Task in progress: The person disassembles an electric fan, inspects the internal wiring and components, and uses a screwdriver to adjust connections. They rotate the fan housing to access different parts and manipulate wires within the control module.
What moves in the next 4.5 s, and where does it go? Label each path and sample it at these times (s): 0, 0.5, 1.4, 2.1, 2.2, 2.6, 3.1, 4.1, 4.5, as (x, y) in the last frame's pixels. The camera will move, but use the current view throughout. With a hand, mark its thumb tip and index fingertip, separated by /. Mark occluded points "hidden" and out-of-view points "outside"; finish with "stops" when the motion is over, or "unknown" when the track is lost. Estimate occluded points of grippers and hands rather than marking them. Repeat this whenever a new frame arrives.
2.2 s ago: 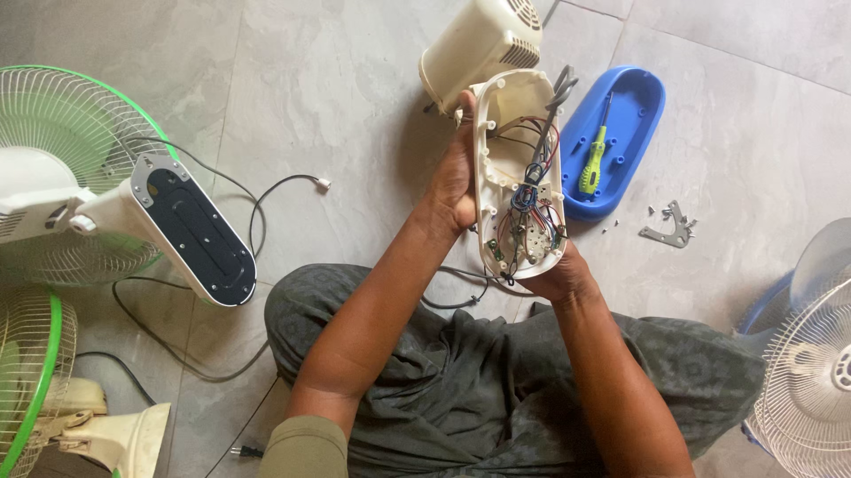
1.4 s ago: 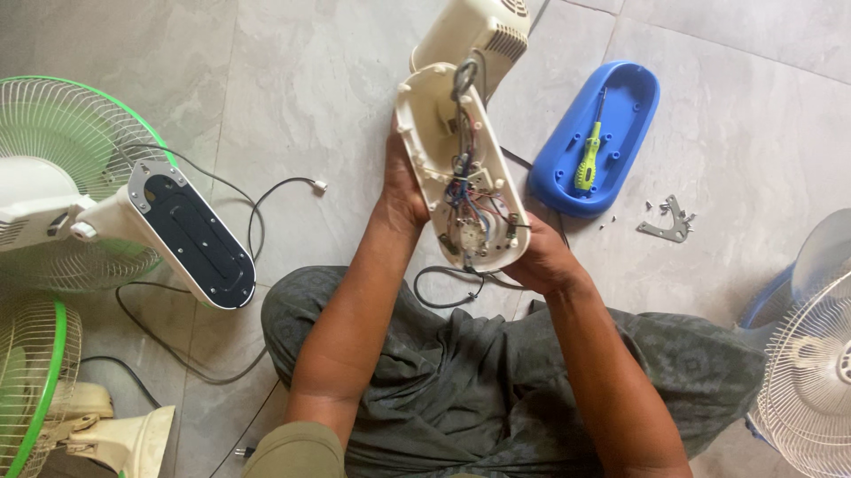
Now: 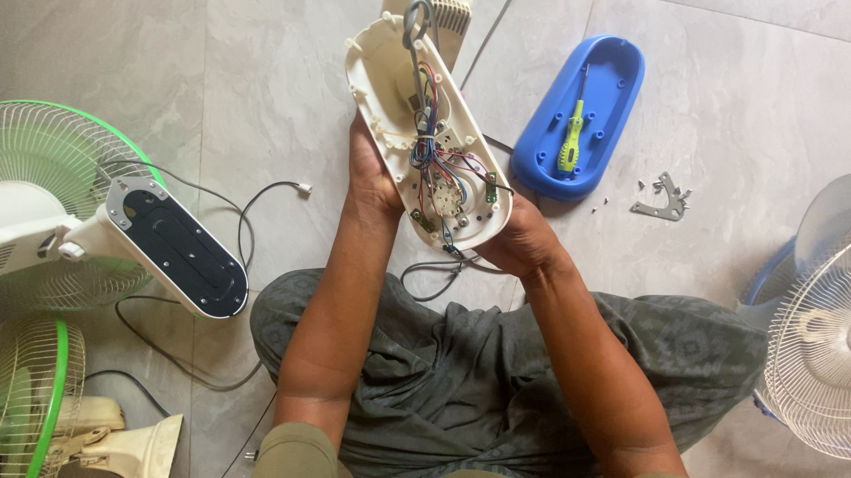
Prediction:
cream fan body with motor and wired base: (423, 113) (423, 114) (441, 116) (408, 94) (412, 94) (427, 97) (458, 91) (430, 91) (345, 89)
left hand: (372, 89)/(413, 77) (374, 89)/(414, 76) (429, 99)/(470, 98) (437, 106)/(375, 76) (448, 117)/(367, 75) (492, 159)/(396, 91) (497, 170)/(480, 140) (471, 157)/(453, 123) (356, 118)/(345, 61)
right hand: (477, 202)/(450, 175) (474, 198)/(446, 173) (544, 182)/(523, 167) (513, 218)/(503, 206) (510, 201)/(492, 187) (488, 172)/(458, 159) (536, 164)/(531, 142) (553, 151)/(547, 125) (488, 229)/(481, 216)

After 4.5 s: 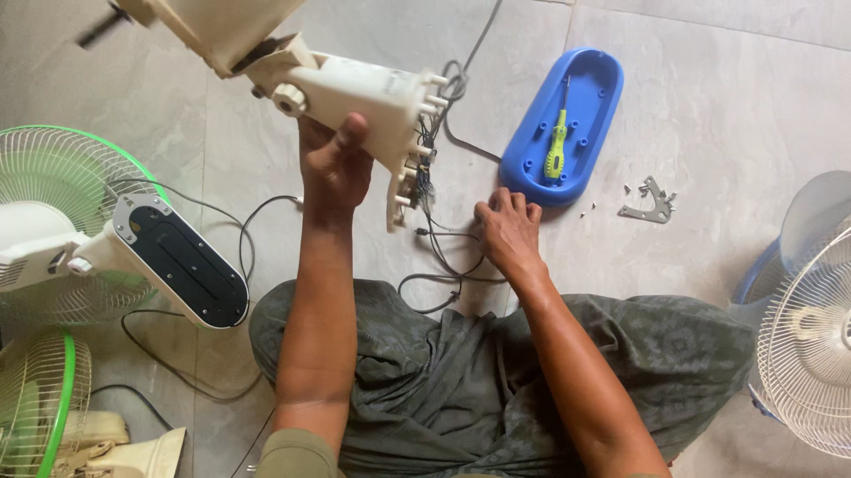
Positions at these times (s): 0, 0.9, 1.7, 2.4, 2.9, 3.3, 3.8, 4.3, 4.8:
cream fan body with motor and wired base: (339, 96) (389, 114) (419, 118) (420, 121) (394, 137) (410, 136) (399, 139) stops
left hand: (349, 122)/(339, 70) (342, 104)/(386, 78) (374, 96)/(421, 75) (371, 104)/(419, 88) (387, 113)/(427, 114) (396, 118)/(432, 116) (393, 115)/(428, 109) (396, 117)/(429, 111) (395, 112)/(427, 102)
right hand: (487, 230)/(480, 217) (502, 189)/(483, 167) (471, 205)/(452, 183) (461, 212)/(443, 192) (431, 245)/(414, 208) (445, 239)/(426, 201) (445, 242)/(423, 203) (442, 243)/(423, 204) (439, 248)/(421, 225)

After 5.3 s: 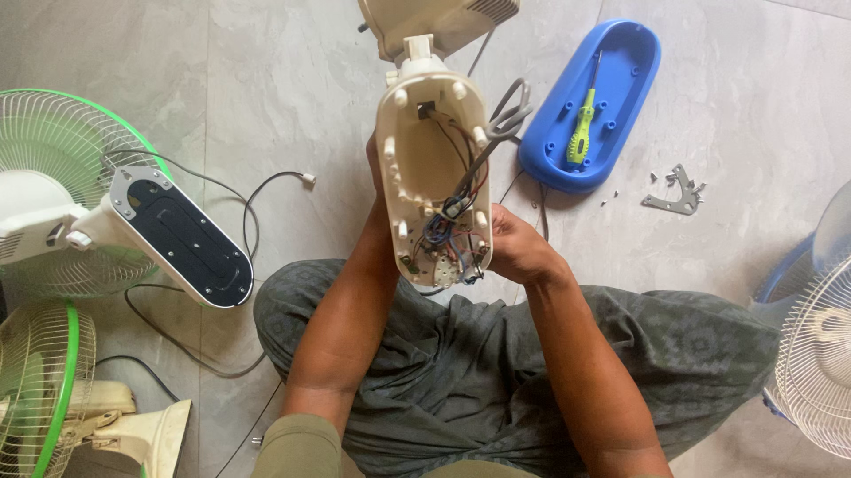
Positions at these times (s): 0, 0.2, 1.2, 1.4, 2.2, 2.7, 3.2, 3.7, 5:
cream fan body with motor and wired base: (432, 133) (438, 134) (429, 100) (420, 93) (354, 105) (360, 110) (363, 109) (372, 107) (382, 106)
left hand: (399, 110)/(427, 93) (396, 110)/(423, 94) (405, 94)/(438, 79) (394, 99)/(410, 70) (413, 110)/(346, 95) (428, 108)/(393, 97) (420, 116)/(363, 96) (436, 109)/(405, 96) (442, 112)/(406, 94)
right hand: (462, 239)/(446, 224) (467, 233)/(452, 219) (510, 187)/(492, 197) (520, 183)/(500, 185) (484, 192)/(454, 166) (476, 183)/(458, 163) (485, 181)/(465, 177) (484, 177)/(467, 176) (487, 171)/(469, 180)

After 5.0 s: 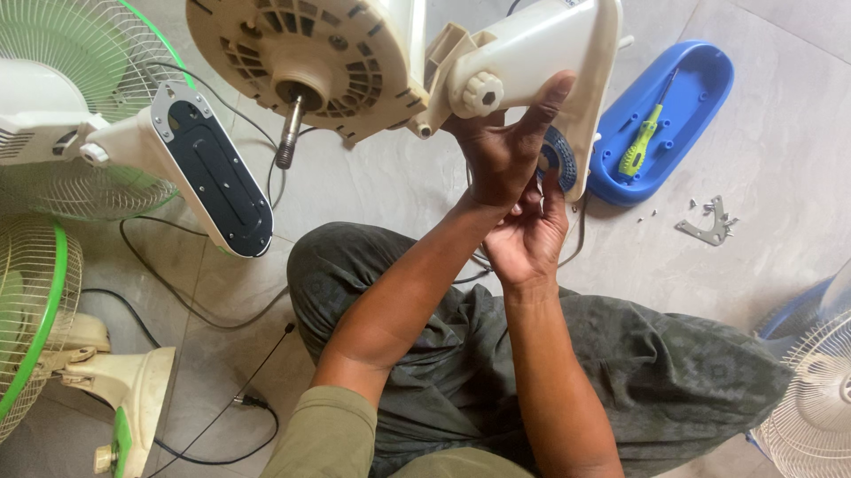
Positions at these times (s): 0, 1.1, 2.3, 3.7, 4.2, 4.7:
cream fan body with motor and wired base: (485, 73) (480, 69) (472, 64) (486, 66) (480, 64) (512, 100)
left hand: (567, 98)/(528, 67) (561, 94)/(526, 67) (548, 79)/(519, 65) (555, 82)/(522, 61) (543, 76)/(511, 54) (473, 64)/(518, 64)
right hand: (557, 172)/(536, 175) (554, 175)/(537, 192) (562, 183)/(553, 169) (565, 184)/(545, 163) (545, 201)/(510, 184) (577, 207)/(553, 177)

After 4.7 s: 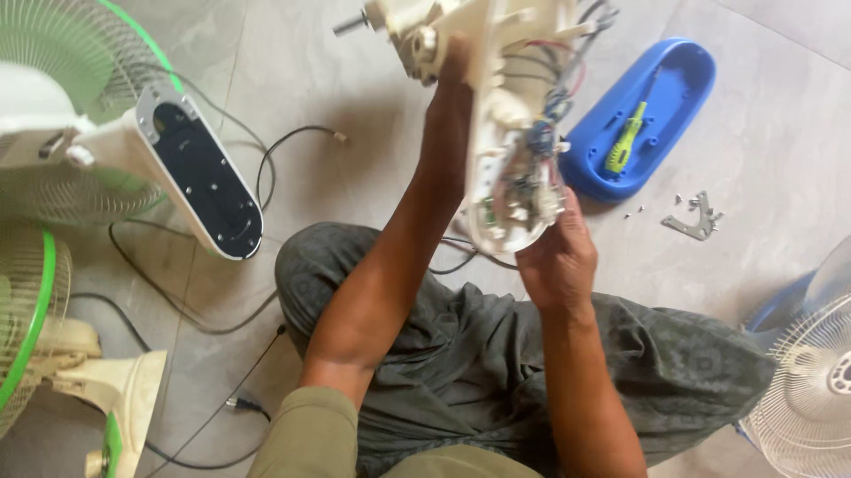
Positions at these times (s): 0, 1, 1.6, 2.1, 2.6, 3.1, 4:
cream fan body with motor and wired base: (499, 93) (489, 97) (484, 94) (475, 80) (492, 81) (480, 49) (513, 91)
left hand: (457, 58)/(505, 56) (482, 106)/(508, 112) (480, 97)/(505, 103) (483, 56)/(512, 61) (456, 54)/(486, 46) (520, 96)/(520, 40) (549, 92)/(497, 64)
right hand: (570, 200)/(545, 169) (512, 200)/(491, 163) (509, 192)/(488, 158) (502, 176)/(481, 142) (510, 202)/(497, 196) (588, 136)/(551, 111) (530, 160)/(498, 147)

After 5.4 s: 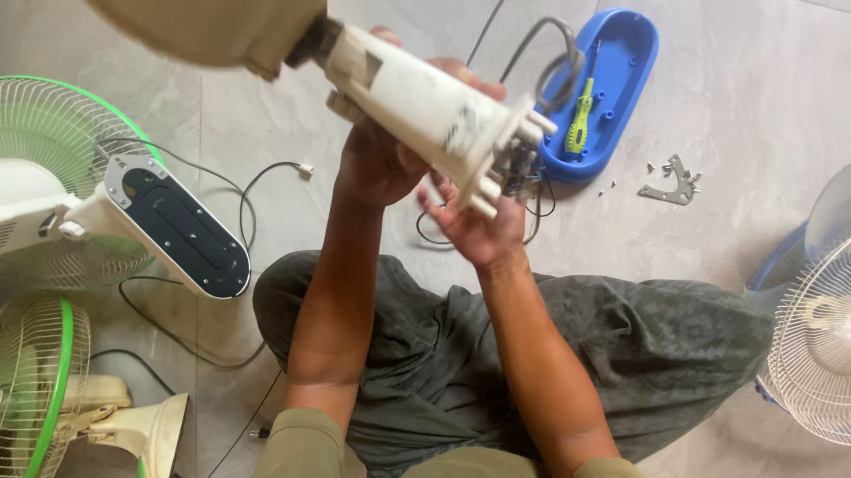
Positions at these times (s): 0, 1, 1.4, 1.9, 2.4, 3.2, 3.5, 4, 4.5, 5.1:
cream fan body with motor and wired base: (379, 82) (406, 102) (356, 142) (407, 88) (409, 86) (407, 102) (414, 105) (538, 97) (575, 94) (579, 96)
blue plastic base cover: (592, 97) (592, 97) (592, 97) (592, 97) (589, 104) (626, 85) stops
left hand: (399, 123)/(419, 57) (407, 149)/(449, 95) (379, 196)/(422, 126) (409, 121)/(425, 90) (437, 87)/(384, 53) (440, 91)/(384, 83) (446, 102)/(408, 94) (500, 172)/(494, 149) (501, 209)/(512, 184) (483, 198)/(514, 183)
right hand: (502, 162)/(462, 146) (552, 144)/(534, 138) (554, 108)/(502, 89) (483, 158)/(486, 143) (531, 160)/(537, 138) (446, 177)/(470, 113) (433, 164)/(451, 94) (504, 138)/(556, 73) (518, 136)/(573, 65) (526, 130)/(573, 64)

